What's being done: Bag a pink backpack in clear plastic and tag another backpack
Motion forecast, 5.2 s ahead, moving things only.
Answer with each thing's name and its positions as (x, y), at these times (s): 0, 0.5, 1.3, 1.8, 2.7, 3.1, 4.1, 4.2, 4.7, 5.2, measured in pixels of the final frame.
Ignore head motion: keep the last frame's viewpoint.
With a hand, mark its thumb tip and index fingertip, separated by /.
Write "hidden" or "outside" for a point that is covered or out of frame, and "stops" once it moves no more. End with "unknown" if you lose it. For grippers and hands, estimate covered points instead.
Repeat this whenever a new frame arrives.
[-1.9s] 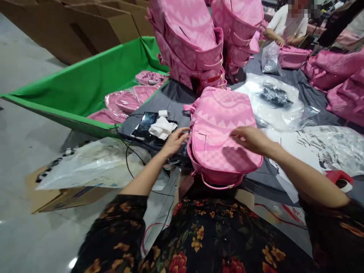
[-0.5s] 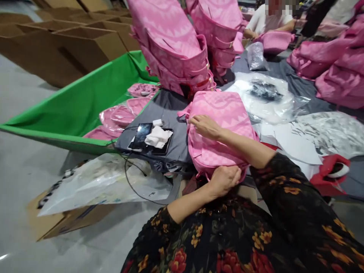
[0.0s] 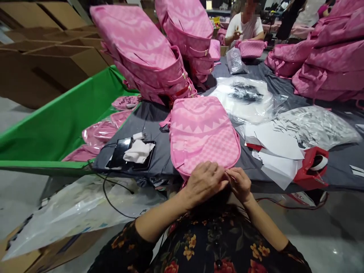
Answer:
pink patterned backpack: (204, 136) (201, 139) (201, 133) (204, 135) (200, 131) (201, 130) (198, 133) (196, 133) (191, 126) (191, 126)
small translucent plastic bag: (278, 168) (278, 168) (278, 168) (278, 168) (278, 168) (278, 168) (278, 168) (278, 168) (276, 171) (237, 189)
left hand: (225, 176)/(220, 175) (215, 167)/(212, 170) (235, 161)/(231, 169) (218, 177)/(219, 178) (215, 181)/(211, 185) (191, 156)/(177, 144) (191, 197)/(195, 189) (197, 183)/(198, 173) (181, 168)/(181, 160) (229, 181)/(228, 184)
right hand: (227, 174)/(223, 172) (232, 122)/(233, 127) unknown

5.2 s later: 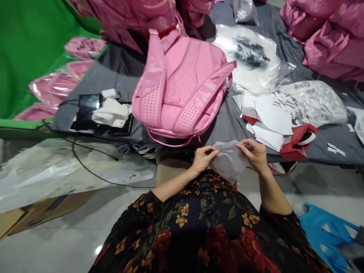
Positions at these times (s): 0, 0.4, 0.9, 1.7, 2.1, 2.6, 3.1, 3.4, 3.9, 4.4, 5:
small translucent plastic bag: (229, 160) (232, 172) (219, 153) (210, 158) (212, 153) (204, 154) (200, 152) (202, 148) (202, 155) (202, 158) (205, 161)
left hand: (221, 152)/(219, 155) (199, 155)/(195, 147) (199, 145)/(200, 151) (196, 144)/(193, 140) (197, 139)/(195, 138) (198, 137)/(196, 142) unknown
right hand: (237, 146)/(237, 147) (228, 153)/(231, 157) (212, 137)/(214, 139) (201, 140)/(201, 137) (205, 135)/(206, 137) (199, 139)/(195, 139) (203, 148)/(195, 140) (206, 145)/(201, 138) (200, 137)/(200, 141) (196, 144)/(199, 142) (200, 137)/(201, 141)

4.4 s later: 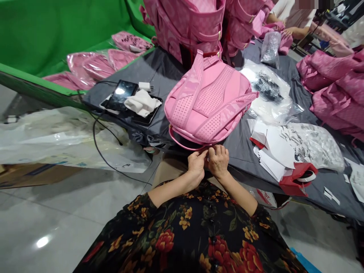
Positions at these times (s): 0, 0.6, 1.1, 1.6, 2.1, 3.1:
left hand: (211, 148)/(207, 149) (212, 147)/(212, 147) (216, 151)/(211, 150) (217, 153)/(209, 152) (217, 153)/(209, 151) (213, 150)/(212, 148)
right hand: (206, 152)/(208, 151) (212, 147)/(211, 151) (229, 156)/(228, 154) (308, 193)/(302, 195) (307, 195)/(303, 200) (216, 148)/(216, 148)

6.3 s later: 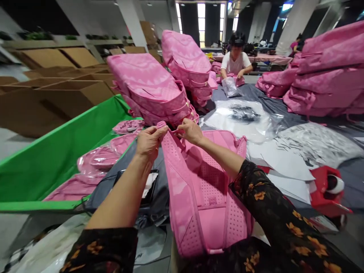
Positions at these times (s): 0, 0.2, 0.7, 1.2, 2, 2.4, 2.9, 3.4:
left hand: (169, 128)/(163, 132) (181, 123)/(175, 125) (213, 136)/(212, 127) (231, 145)/(232, 148) (238, 133)/(238, 135) (233, 142)/(233, 143) (204, 162)/(200, 173) (192, 130)/(194, 133)
right hand: (176, 133)/(177, 134) (197, 169)/(197, 172) (240, 135)/(243, 142) (231, 144)/(234, 143) (250, 118)/(259, 118) (230, 116)/(236, 112) (215, 137)/(217, 131) (214, 140)/(214, 135)

